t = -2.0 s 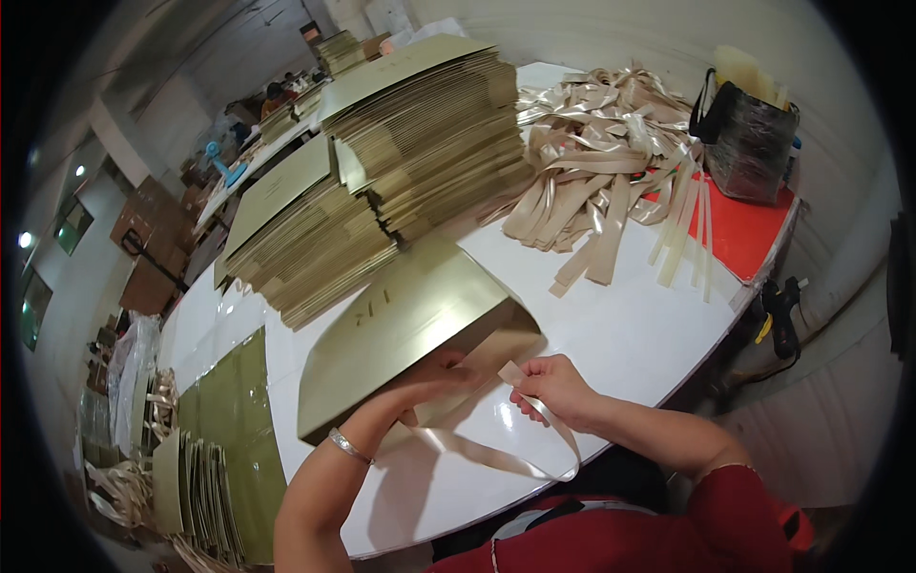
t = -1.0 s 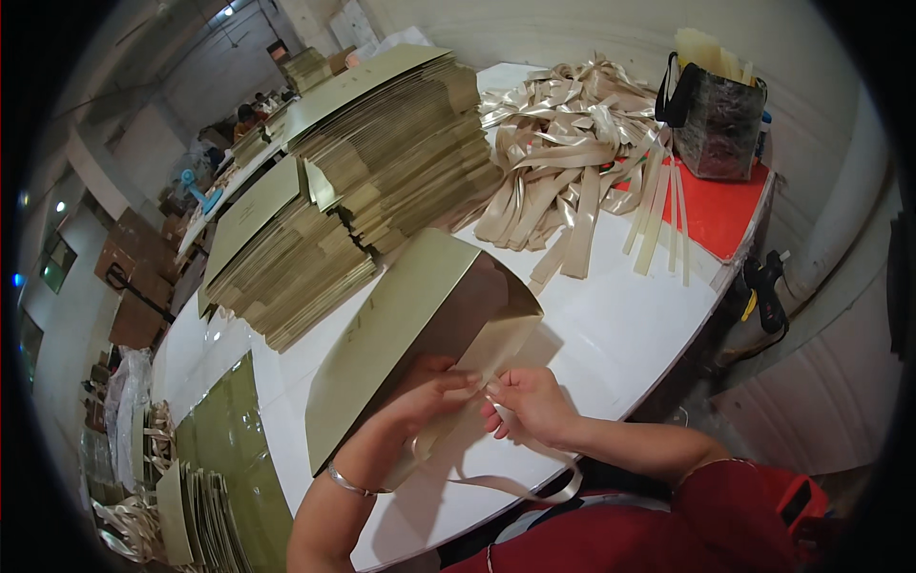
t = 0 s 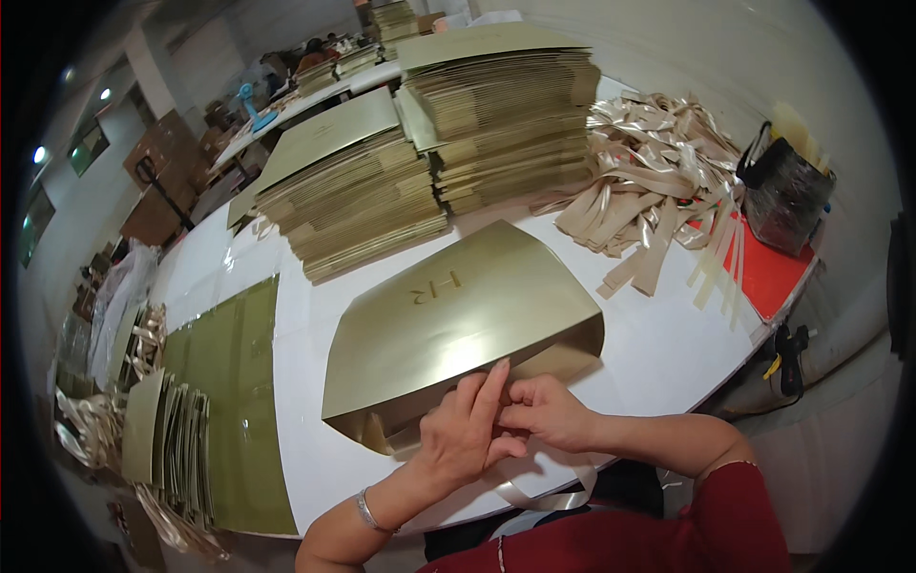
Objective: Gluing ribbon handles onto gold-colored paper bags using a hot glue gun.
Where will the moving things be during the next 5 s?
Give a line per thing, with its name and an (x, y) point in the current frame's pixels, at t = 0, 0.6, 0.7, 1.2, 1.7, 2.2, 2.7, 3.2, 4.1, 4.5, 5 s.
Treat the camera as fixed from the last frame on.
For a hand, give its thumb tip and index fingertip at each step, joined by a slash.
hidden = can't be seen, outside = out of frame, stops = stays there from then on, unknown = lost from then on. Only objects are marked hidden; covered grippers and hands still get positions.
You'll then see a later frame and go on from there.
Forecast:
gold paper bag: (455, 329) (445, 316) (440, 313) (452, 314) (466, 314) (474, 309) (474, 326) (443, 306) stops
champagne satin ribbon: (551, 501) (522, 509) (524, 509) (539, 508) (555, 496) (553, 498) (519, 511) (550, 505) (536, 513) stops
left hand: (533, 445)/(499, 364) (436, 421)/(439, 421) (435, 410)/(444, 412) (440, 395)/(451, 407) (448, 390)/(469, 402) (468, 404)/(471, 420) (409, 444)/(408, 438) (411, 411)/(409, 408) stops
right hand: (489, 410)/(488, 423) (426, 382)/(437, 360) (422, 368)/(436, 344) (438, 387)/(437, 378) (446, 375)/(455, 360) (465, 388)/(466, 369) (595, 381)/(586, 370) (515, 348)/(498, 337) (469, 357)/(463, 349) (455, 370)/(449, 359) (510, 345)/(508, 333)

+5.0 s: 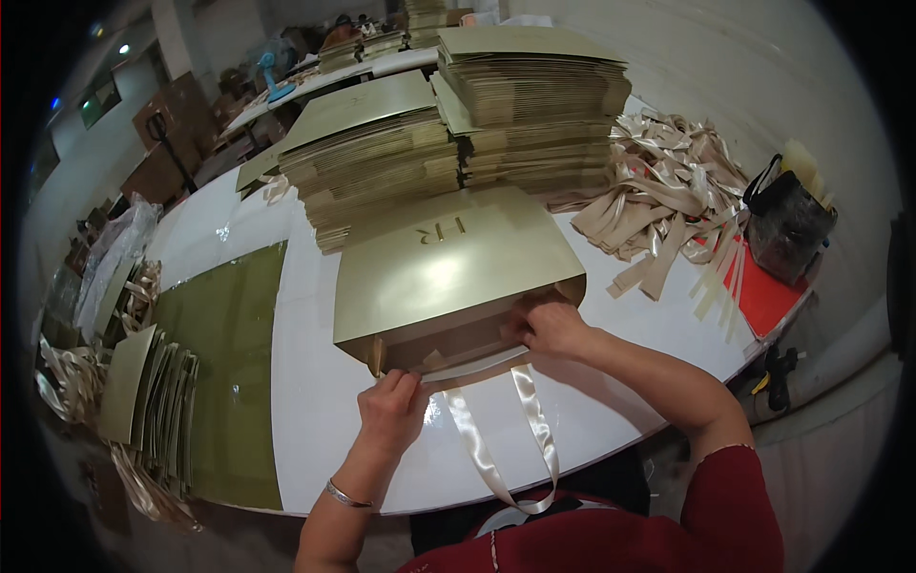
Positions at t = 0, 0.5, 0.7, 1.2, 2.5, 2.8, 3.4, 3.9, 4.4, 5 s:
champagne satin ribbon: (530, 507) (529, 505) (523, 503) (514, 509) (514, 504) (516, 504) (524, 507) (541, 500) (550, 499) (551, 501)
black and yellow hot glue gun: (777, 375) (777, 375) (777, 375) (777, 375) (724, 379) (609, 388) (604, 389) (522, 411) (508, 409) (524, 368)
left hand: (421, 385)/(418, 382) (425, 381)/(418, 382) (424, 381)/(418, 383) (424, 395)/(418, 394) (497, 343)/(503, 326) (498, 338)/(494, 322) (452, 387)/(450, 378) (432, 412)/(435, 409) (438, 413)/(438, 410) (448, 418)/(440, 417)
right hand: (517, 334)/(515, 322) (488, 405)/(480, 393) (471, 428)/(468, 425) (527, 375)/(522, 361) (696, 428)/(694, 389) (583, 433)/(577, 412) (595, 441)/(590, 418) (551, 460)/(540, 438) (561, 454)/(543, 428) (555, 414)/(553, 399)

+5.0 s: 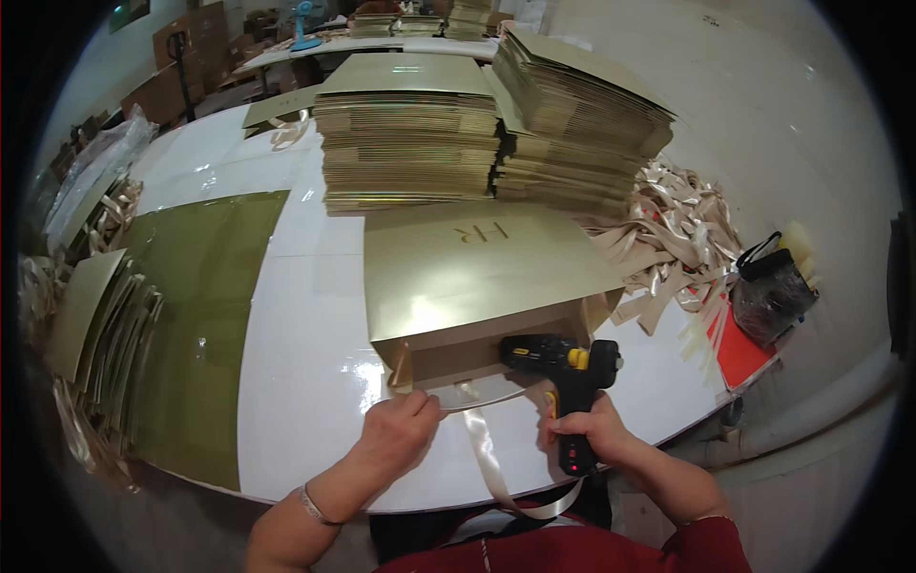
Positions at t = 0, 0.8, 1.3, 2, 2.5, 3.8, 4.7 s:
gold paper bag: (484, 291) (477, 292) (476, 295) (468, 282) (455, 279) (462, 297) (456, 304)
champagne satin ribbon: (537, 511) (549, 511) (551, 514) (546, 511) (532, 491) (519, 493) (527, 527)
black and yellow hot glue gun: (567, 375) (631, 399) (717, 408) (733, 417) (743, 422) stops
left hand: (438, 415)/(432, 413) (432, 412)/(428, 405) (428, 406)/(421, 405) (412, 370)/(404, 375) (435, 378)/(423, 335) (499, 330)/(502, 334) (486, 392)/(488, 366)
right hand: (553, 426)/(550, 411) (612, 442)/(601, 425) (690, 448)/(683, 421) (724, 425)/(726, 426) (534, 356)/(529, 365) (511, 398)/(506, 376) (529, 391)/(522, 375)

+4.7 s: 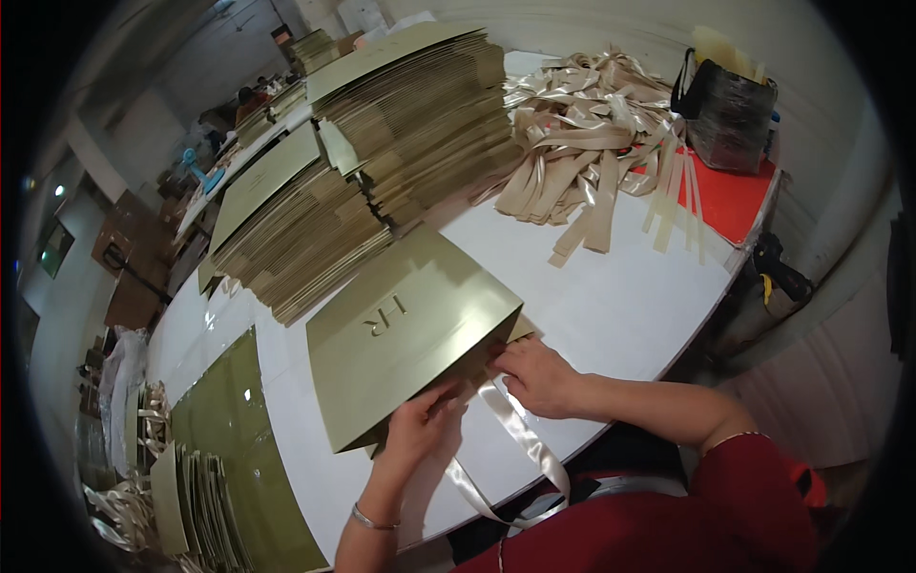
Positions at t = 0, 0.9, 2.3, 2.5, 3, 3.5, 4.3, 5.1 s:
gold paper bag: (412, 337) (418, 331) (407, 353) (410, 361) (404, 356) (404, 356) (404, 356) (418, 320)
champagne satin ribbon: (530, 521) (538, 518) (479, 522) (358, 225) (422, 265) (422, 265) (422, 265) (452, 178)
champagne satin ribbon: hidden hidden hidden hidden (577, 253) (544, 386) (546, 489) (488, 444)
left hand: (463, 403)/(460, 377) (457, 435)/(429, 418) (417, 477)/(424, 457) (395, 394)/(350, 347) (523, 437)/(516, 404) (511, 463)/(520, 465) (467, 442)/(459, 409) (469, 310)/(464, 308)
right hand: (509, 379)/(497, 367) (416, 413)/(428, 379) (535, 400)/(483, 387) (528, 262)/(502, 249) (583, 261)/(575, 254) (581, 315)/(572, 309) (526, 409)/(524, 416) (491, 323)/(501, 331)

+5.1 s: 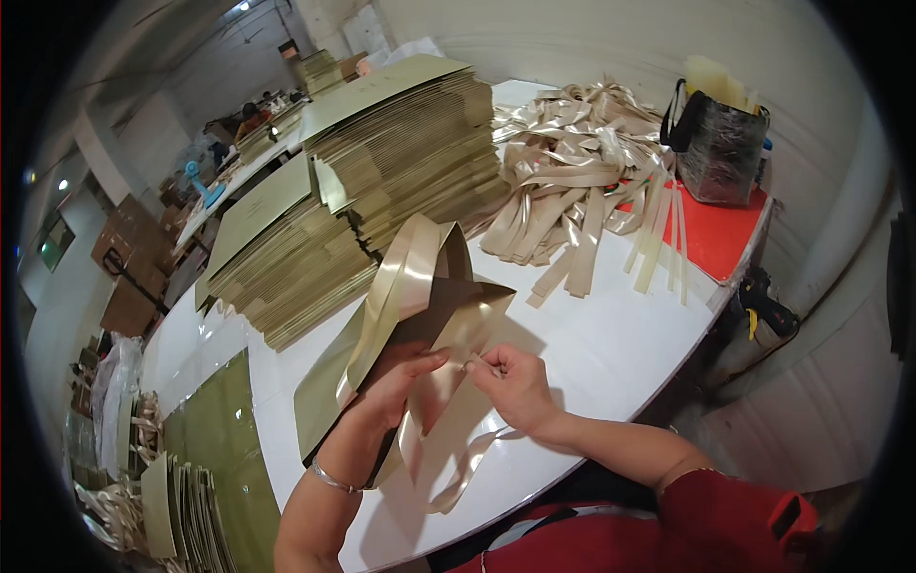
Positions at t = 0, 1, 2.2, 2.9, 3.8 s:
gold paper bag: (398, 358) (378, 369) (336, 394) (350, 383) (371, 383)
champagne satin ribbon: (422, 236) (411, 287) (365, 386) (369, 375) (408, 385)
champagne satin ribbon: (461, 476) (446, 505) (477, 537) (491, 548) (491, 540)
left hand: (447, 351)/(445, 346) (450, 388)/(448, 378) (346, 472)/(343, 473) (370, 444)/(385, 448) (388, 455)/(405, 459)
right hand: (467, 364)/(477, 370) (483, 427)/(489, 404) (344, 458)/(352, 449) (355, 421)/(369, 416) (381, 443)/(395, 431)

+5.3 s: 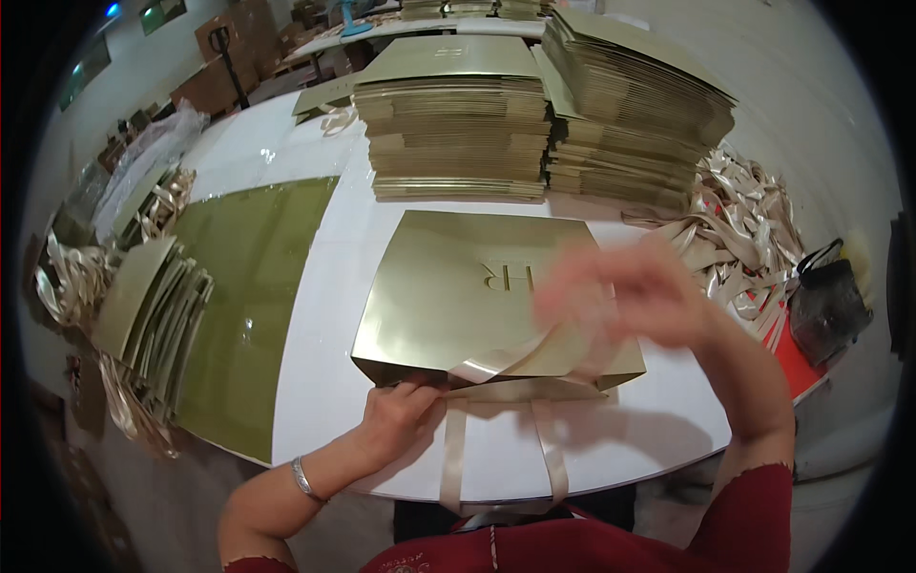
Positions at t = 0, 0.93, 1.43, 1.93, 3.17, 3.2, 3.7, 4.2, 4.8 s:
gold paper bag: (494, 305) (510, 270) (495, 291) (493, 286) (500, 295) stops
champagne satin ribbon: (572, 322) (583, 370) (525, 120) (546, 205) stops
champagne satin ribbon: (501, 513) (495, 513) (516, 513) (503, 514) (478, 523) (479, 522) (490, 518) (505, 513) (509, 518)
left hand: (435, 400)/(442, 391) (425, 394)/(444, 376) (451, 400)/(452, 381) (448, 383)/(443, 369) (423, 392)/(430, 384) (417, 392)/(426, 385) (424, 386)/(431, 378) (439, 409)/(444, 396) (541, 375)/(543, 370)
right hand: (574, 370)/(535, 353) (583, 378)/(571, 337) (556, 148)/(534, 151) (590, 421)/(575, 404) (577, 371)/(580, 360) (577, 362)/(581, 353) (468, 462)/(467, 458) (601, 447)/(601, 424) (758, 447)/(757, 440)

